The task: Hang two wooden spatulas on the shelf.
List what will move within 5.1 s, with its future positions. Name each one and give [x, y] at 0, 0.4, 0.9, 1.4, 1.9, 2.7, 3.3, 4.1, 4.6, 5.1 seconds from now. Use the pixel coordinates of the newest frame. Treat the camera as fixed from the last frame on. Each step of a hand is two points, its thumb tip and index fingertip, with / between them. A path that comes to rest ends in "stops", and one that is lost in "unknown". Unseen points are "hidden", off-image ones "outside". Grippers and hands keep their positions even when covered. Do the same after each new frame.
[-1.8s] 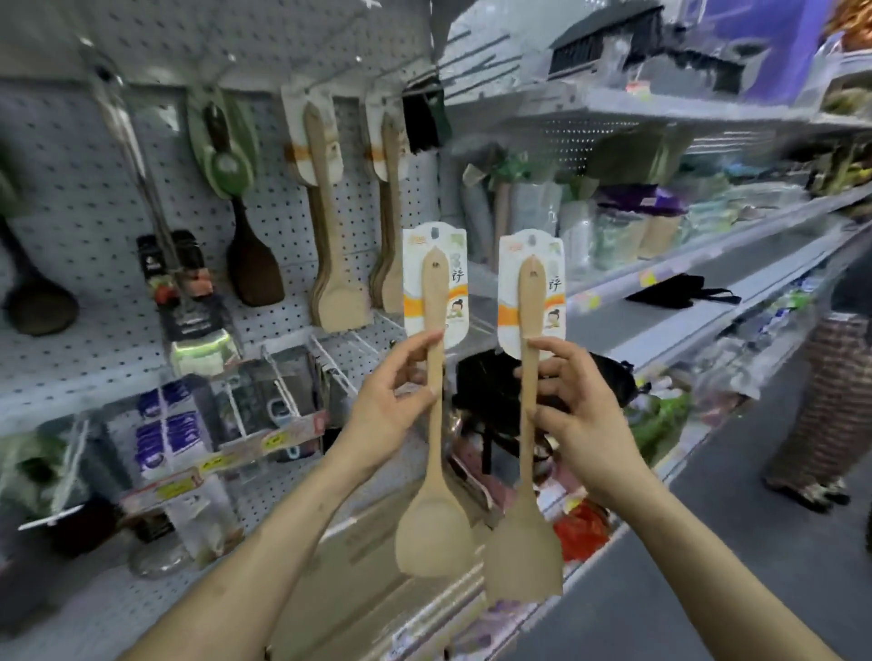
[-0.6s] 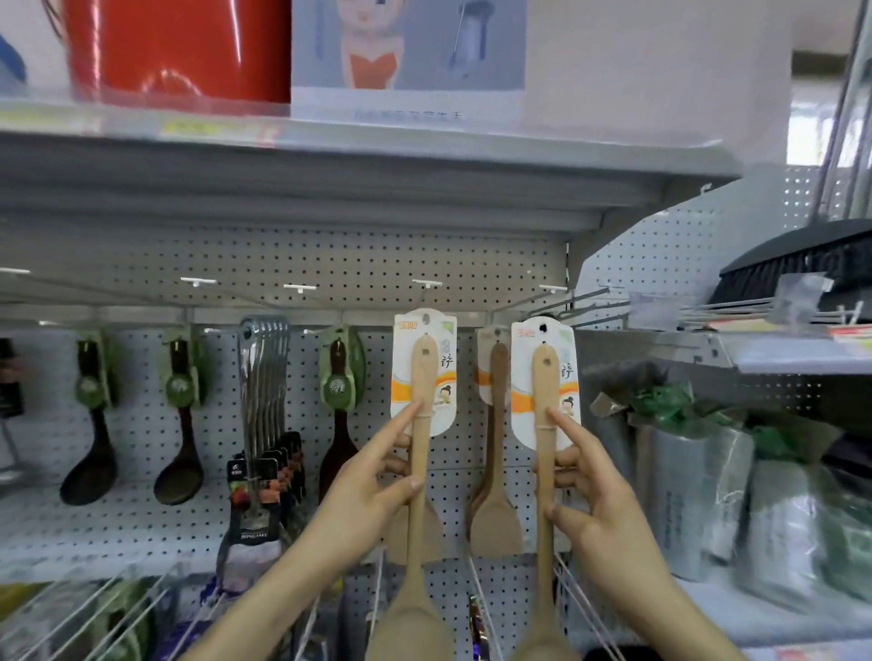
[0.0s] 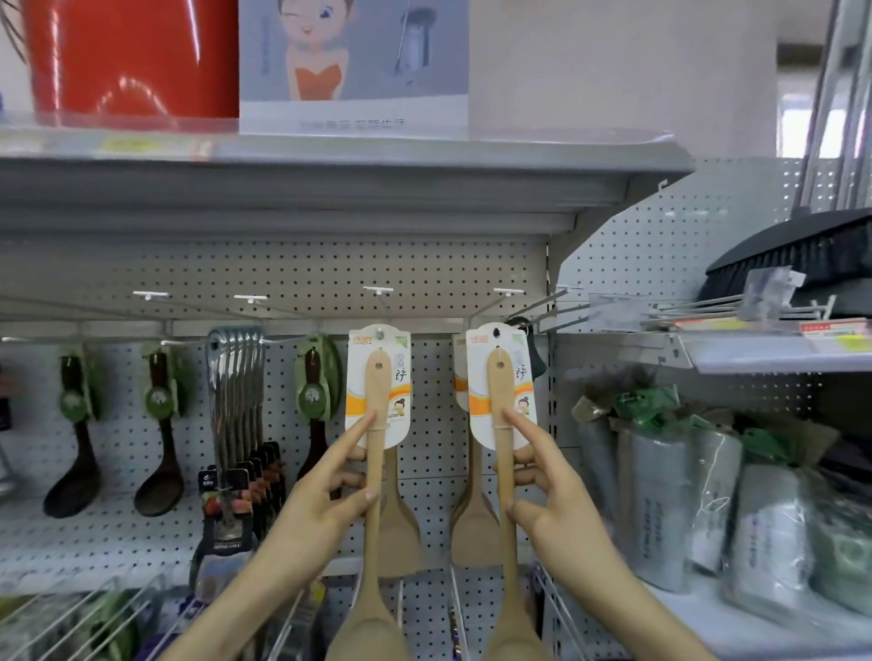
wooden spatula with card label: [373, 508] [372, 505] [384, 472] [390, 454] [385, 453] hidden hidden hidden hidden hidden
wooden spatula with card label: [507, 511] [506, 506] [482, 476] [481, 447] [465, 448] hidden hidden hidden hidden hidden
left hand: [375, 483]/[374, 413] [375, 474]/[374, 405] [383, 450]/[379, 392] [381, 450]/[376, 395] [275, 645]/[251, 584] unknown
right hand: [517, 504]/[502, 415] [518, 506]/[505, 419] [493, 459]/[488, 394] [491, 457]/[491, 397] [343, 630]/[340, 553] unknown

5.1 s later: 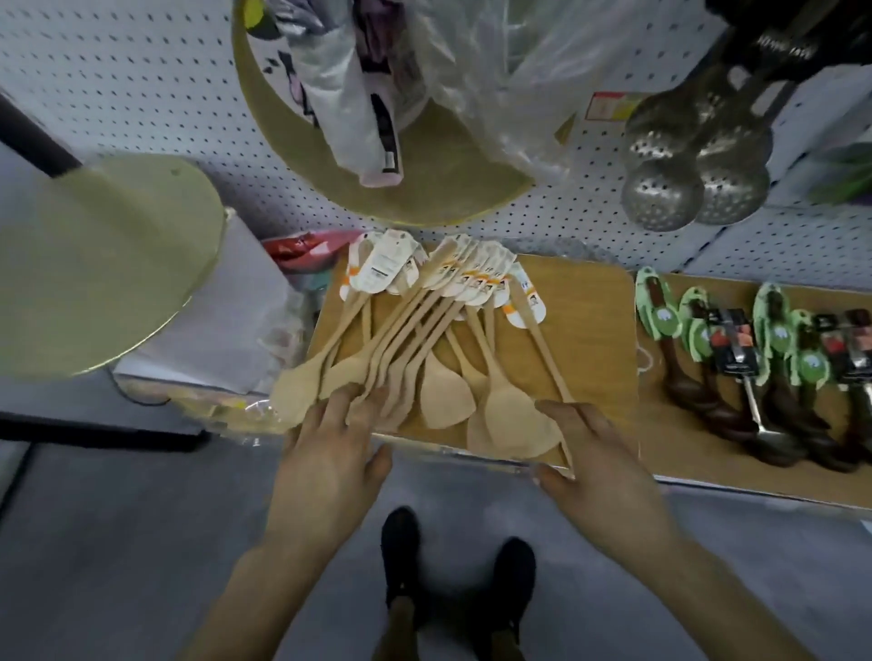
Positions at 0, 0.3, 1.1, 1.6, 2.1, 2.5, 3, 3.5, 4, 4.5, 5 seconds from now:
wooden spatula with card label: [388, 324] [388, 324] [397, 318] [404, 324] [429, 366] [504, 428] outside outside hidden hidden hidden
wooden spatula with card label: [552, 368] [554, 372] [575, 372] [589, 409] [551, 440] [604, 512] outside hidden hidden hidden hidden
left hand: [389, 449]/[383, 389] [391, 359]/[397, 326] [395, 320]/[412, 299] [407, 327]/[416, 297] [437, 363]/[460, 328] [508, 431]/[560, 385] outside unknown
right hand: [533, 465]/[536, 404] [543, 398]/[545, 362] [565, 366]/[551, 330] [578, 406]/[572, 361] [547, 435]/[547, 377] [612, 524]/[646, 441] outside unknown

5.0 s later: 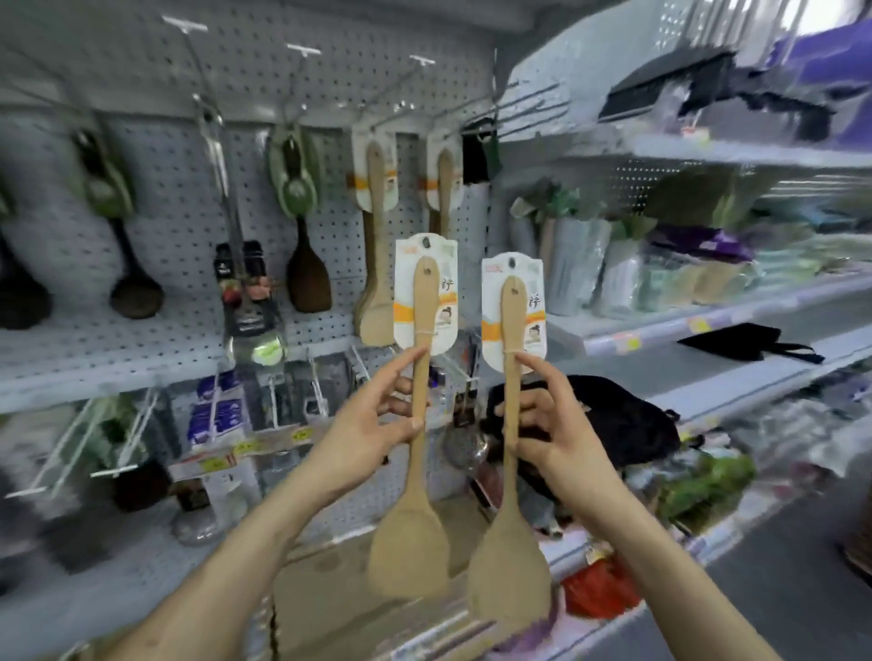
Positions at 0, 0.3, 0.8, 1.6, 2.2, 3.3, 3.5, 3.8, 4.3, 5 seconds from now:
wooden spatula with card label: [418, 420] [413, 339] [416, 280] [408, 276] [402, 274] [376, 251] [375, 250] [375, 250] hidden hidden
wooden spatula with card label: [511, 439] [504, 340] [507, 270] [516, 257] [509, 255] [455, 235] [458, 230] [458, 230] hidden hidden
left hand: [420, 418]/[429, 346] [421, 325]/[415, 248] [424, 269]/[420, 191] [419, 262]/[421, 192] [411, 256]/[411, 191] [381, 257]/[370, 205] [363, 300]/[347, 257] [294, 438]/[243, 422] outside unknown
right hand: [519, 445]/[518, 358] [503, 346]/[512, 259] [504, 285]/[516, 200] [509, 265]/[524, 185] [502, 270]/[516, 193] [457, 257]/[462, 207] [444, 285]/[443, 242] [327, 407]/[302, 373] outside unknown

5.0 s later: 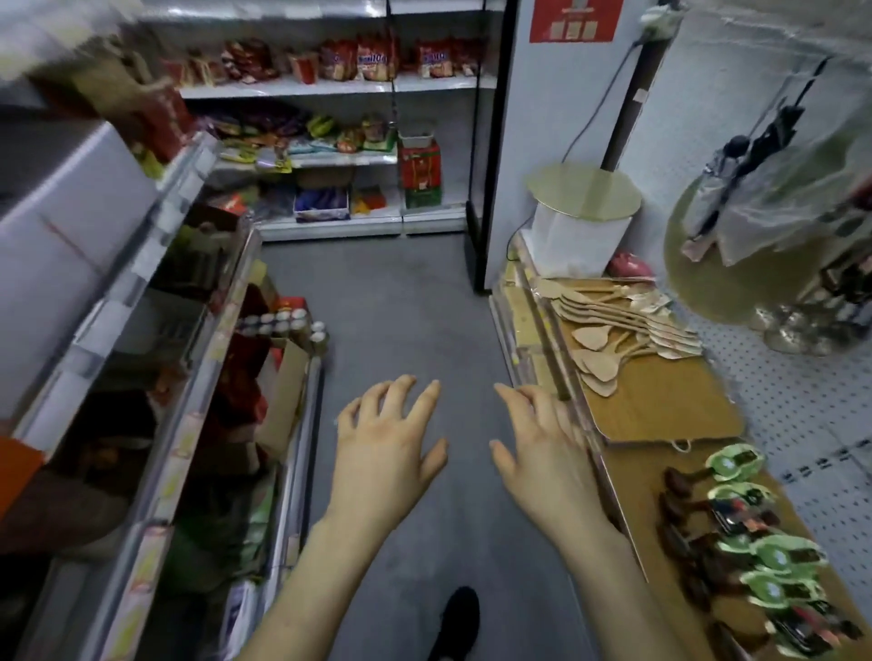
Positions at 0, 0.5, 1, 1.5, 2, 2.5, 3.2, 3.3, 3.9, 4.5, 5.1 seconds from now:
wooden spatula with card label: [589, 281] [589, 281] [589, 281] [589, 281] [589, 281] [589, 281] [592, 279] [591, 281] [587, 275] [586, 272] [566, 263]
wooden spatula with card label: [620, 313] [620, 313] [620, 313] [620, 313] [620, 313] [620, 313] [620, 313] [615, 313] [615, 326] [599, 315] [574, 302]
left hand: [442, 445]/[429, 388] [431, 284]/[425, 250] [475, 217]/[486, 194] [529, 211]/[545, 200] [563, 236]/[581, 232] [590, 267]/[604, 266] [601, 286]/[621, 277] [598, 287]/[622, 278] [590, 273]/[617, 264] [593, 266]/[620, 259] [574, 258]/[600, 255]
right hand: [493, 437]/[503, 379] [463, 285]/[475, 247] [504, 232]/[525, 206] [550, 225]/[574, 210] [567, 255]/[592, 246] [585, 286]/[604, 284] [600, 296]/[614, 298] [607, 299]/[623, 299] [609, 308]/[637, 304] [605, 301]/[628, 286] [577, 286]/[608, 279]

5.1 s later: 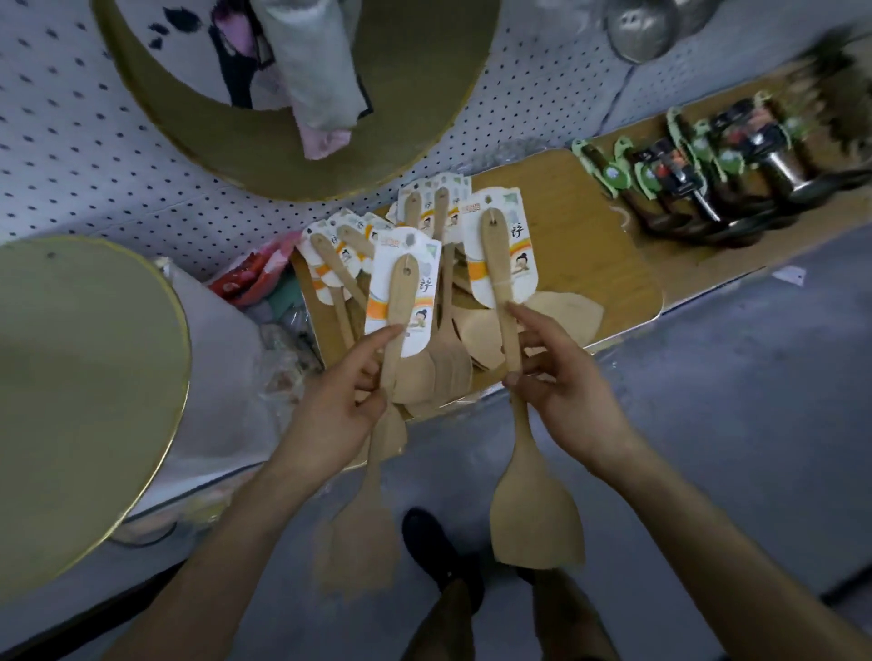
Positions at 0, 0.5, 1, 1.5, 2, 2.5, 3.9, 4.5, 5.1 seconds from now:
wooden spatula with card label: [381, 412] [686, 394] outside outside outside outside outside hidden hidden
wooden spatula with card label: [515, 379] outside outside outside outside outside outside hidden hidden
left hand: [382, 394]/[405, 330] [695, 376]/[798, 308] outside outside outside outside outside unknown
right hand: [516, 379]/[507, 308] outside outside outside outside outside outside unknown

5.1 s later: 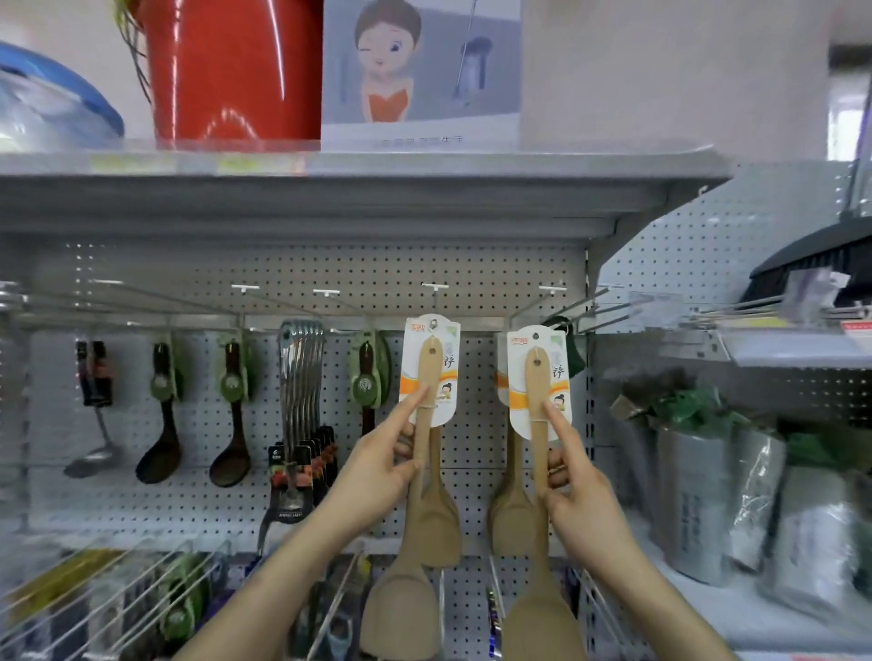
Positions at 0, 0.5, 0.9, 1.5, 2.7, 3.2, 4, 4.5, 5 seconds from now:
wooden spatula with card label: [416, 488] [425, 486] [423, 468] [429, 454] hidden hidden hidden hidden hidden
wooden spatula with card label: [541, 502] [550, 496] [532, 476] [520, 448] hidden hidden hidden hidden hidden
left hand: [414, 456]/[429, 377] [422, 455]/[430, 380] [417, 442]/[426, 380] [410, 466]/[408, 406] outside unknown
right hand: [551, 489]/[546, 398] [561, 482]/[558, 392] [546, 461]/[541, 384] [530, 470]/[524, 406] outside outside outside outside outside

